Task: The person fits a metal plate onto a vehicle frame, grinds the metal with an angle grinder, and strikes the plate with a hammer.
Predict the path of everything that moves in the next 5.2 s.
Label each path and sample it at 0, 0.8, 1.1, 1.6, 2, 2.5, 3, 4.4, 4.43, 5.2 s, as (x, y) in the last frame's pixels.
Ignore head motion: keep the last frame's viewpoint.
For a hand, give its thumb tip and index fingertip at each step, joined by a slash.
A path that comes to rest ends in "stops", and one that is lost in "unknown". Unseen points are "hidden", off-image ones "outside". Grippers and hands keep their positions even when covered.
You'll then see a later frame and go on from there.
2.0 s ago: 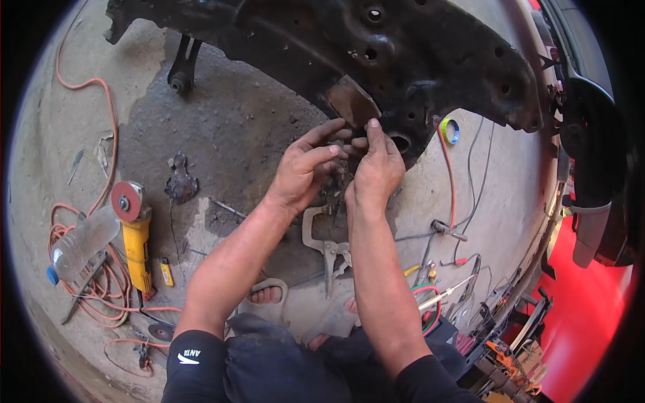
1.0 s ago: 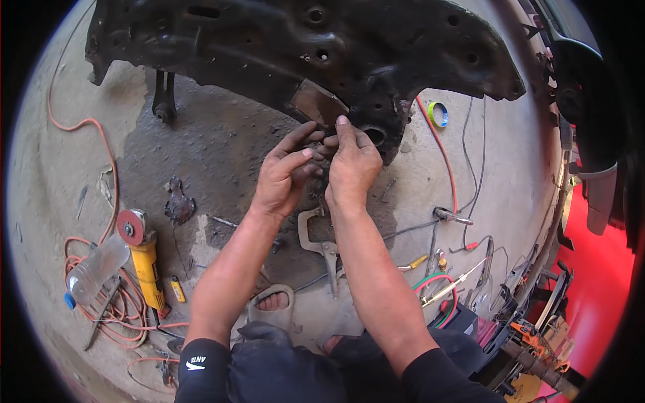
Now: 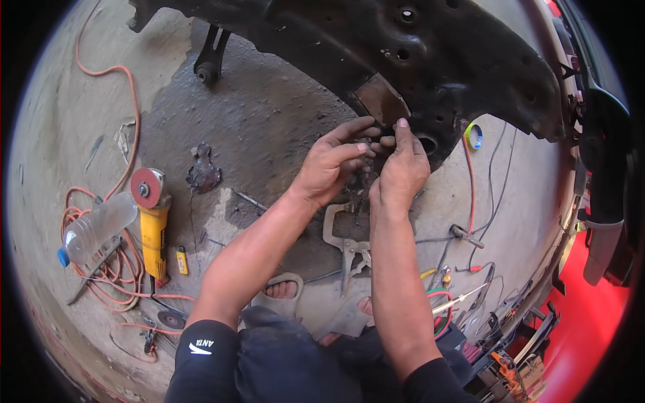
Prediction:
left hand: (362, 146)/(369, 121) (342, 134)/(343, 113) (351, 126)/(347, 99) (352, 147)/(366, 118) (355, 138)/(361, 100) (367, 107)/(364, 85) (366, 101)/(360, 86) (349, 97)/(347, 83) (349, 99)/(347, 85) (353, 127)/(352, 103)
right hand: (407, 121)/(393, 127) (405, 122)/(394, 127) (403, 122)/(397, 129) (389, 133)/(413, 105) (383, 131)/(406, 111) (386, 132)/(410, 116) (392, 132)/(407, 120) (400, 135)/(405, 121) (400, 136)/(405, 121) (398, 148)/(408, 123)

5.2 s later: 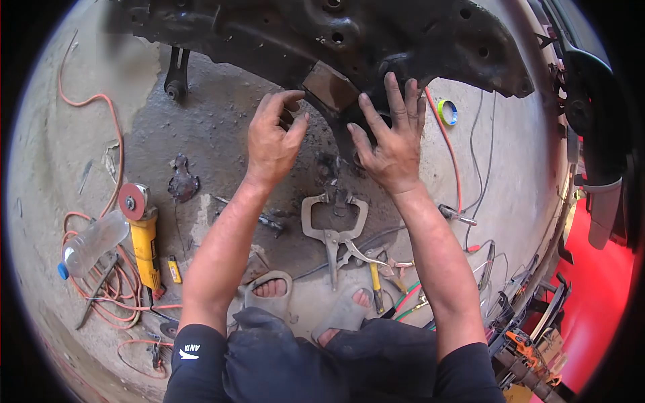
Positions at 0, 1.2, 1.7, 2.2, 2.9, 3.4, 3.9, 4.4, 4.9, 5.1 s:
yellow angle grinder: (143, 236) (143, 236) (143, 236) (143, 236) (144, 234) (201, 239) (233, 214) (269, 155) (281, 144) (282, 142)
left hand: (305, 116)/(301, 94) (320, 145)/(305, 89) (311, 156)/(299, 101) (238, 213)/(225, 188) (160, 256)/(131, 239) (218, 314)/(220, 240) (264, 271)/(245, 213) (273, 205)/(249, 143) (281, 188)/(262, 130) (283, 188)/(264, 130)
right hand: (354, 129)/(359, 103) (348, 136)/(356, 99) (352, 141)/(360, 100) (351, 142)/(367, 98) (282, 285)/(290, 264) (234, 338)/(240, 269) (257, 302)/(275, 261) (340, 121)/(354, 87) (340, 112)/(353, 84) (340, 112)/(353, 84)

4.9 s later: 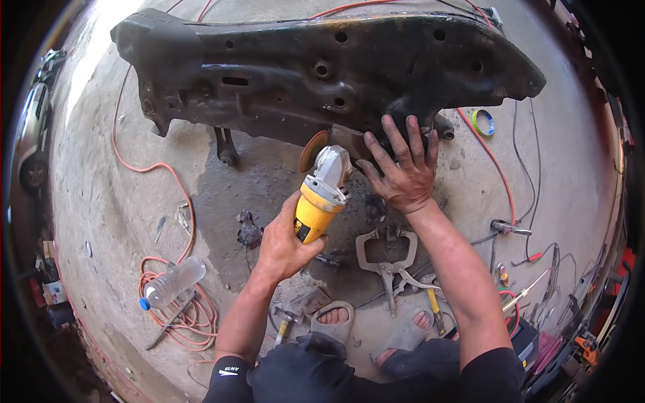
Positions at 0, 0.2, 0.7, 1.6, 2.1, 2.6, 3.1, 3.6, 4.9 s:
small rectangular metal plate: (349, 141) (349, 141) (349, 141) (351, 145) (351, 143) (357, 145) (353, 260) (328, 278) (328, 278)
yellow angle grinder: (319, 201) (319, 200) (325, 195) (313, 221) (317, 211) (322, 213) (328, 213) (331, 199) (340, 197)
left hand: (323, 238)/(301, 192) (325, 237)/(303, 191) (328, 233)/(305, 184) (322, 255)/(296, 211) (324, 243)/(299, 198) (332, 243)/(304, 201) (336, 243)/(307, 202) (341, 233)/(311, 192) (344, 228)/(316, 189)
right hand: (366, 162)/(368, 137) (366, 162)/(368, 137) (364, 162)/(369, 139) (360, 162)/(372, 143) (367, 162)/(375, 144) (365, 161)/(380, 151) (347, 259)/(357, 257) (334, 203)/(363, 176) (334, 193)/(360, 173)

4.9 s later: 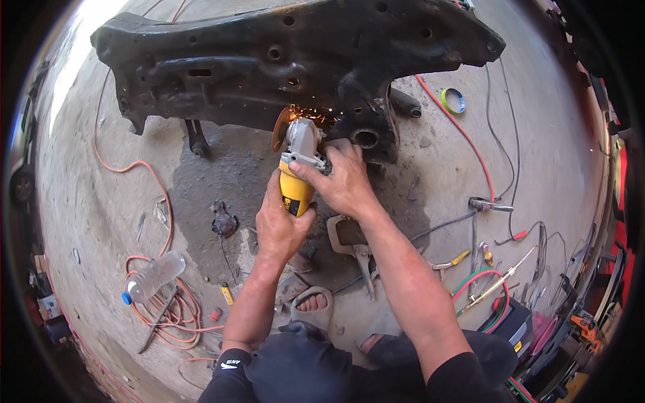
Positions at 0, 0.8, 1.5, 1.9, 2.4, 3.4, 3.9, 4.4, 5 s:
yellow angle grinder: (299, 173) (298, 169) (298, 166) (299, 166) (295, 179) (298, 168) (299, 169) (294, 187) (298, 174)
left hand: (308, 206)/(278, 169) (310, 204)/(278, 168) (311, 201)/(278, 165) (311, 202)/(278, 165) (307, 209)/(273, 175) (308, 204)/(277, 164) (307, 204)/(278, 165) (308, 218)/(275, 183) (310, 210)/(276, 174)
right hand: (293, 170)/(322, 152) (290, 165)/(322, 151) (290, 161)/(323, 148) (289, 162)/(324, 149) (294, 196)/(321, 158) (301, 175)/(322, 153) (300, 177)/(321, 153) (298, 202)/(319, 164) (301, 187)/(323, 158)

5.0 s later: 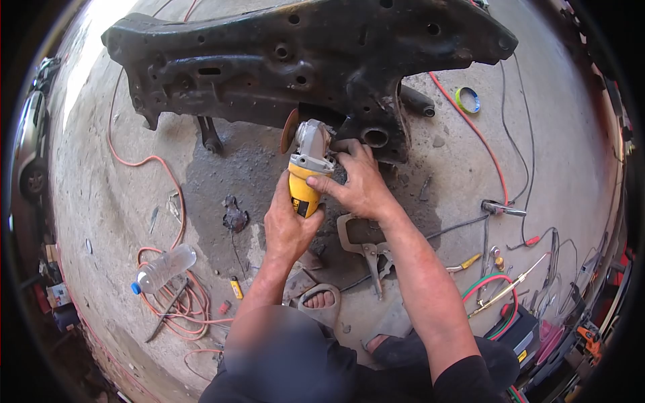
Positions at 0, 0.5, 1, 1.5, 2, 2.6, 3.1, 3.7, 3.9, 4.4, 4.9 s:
small rectangular metal plate: (309, 260) (309, 260) (309, 260) (309, 260) (309, 260) (307, 259) (305, 258) (312, 251) (327, 181) (329, 118) (321, 118)
yellow angle grinder: (307, 172) (309, 169) (310, 166) (310, 164) (299, 185) (275, 228) (241, 231) (207, 247) stops
left hand: (318, 208)/(286, 172) (322, 205)/(287, 169) (322, 201)/(288, 165) (321, 199)/(288, 163) (316, 220)/(282, 182) (289, 259)/(267, 220) (261, 255)/(229, 223) (225, 255)/(192, 249) stops
right hand: (309, 185)/(333, 156) (309, 181)/(333, 153) (309, 177)/(333, 149) (310, 173)/(333, 150) (304, 210)/(329, 162) (291, 297)/(298, 268) (309, 277)/(319, 249) (316, 257)/(321, 249) (335, 188)/(332, 175) (335, 143)/(329, 121) (329, 145)/(321, 119)

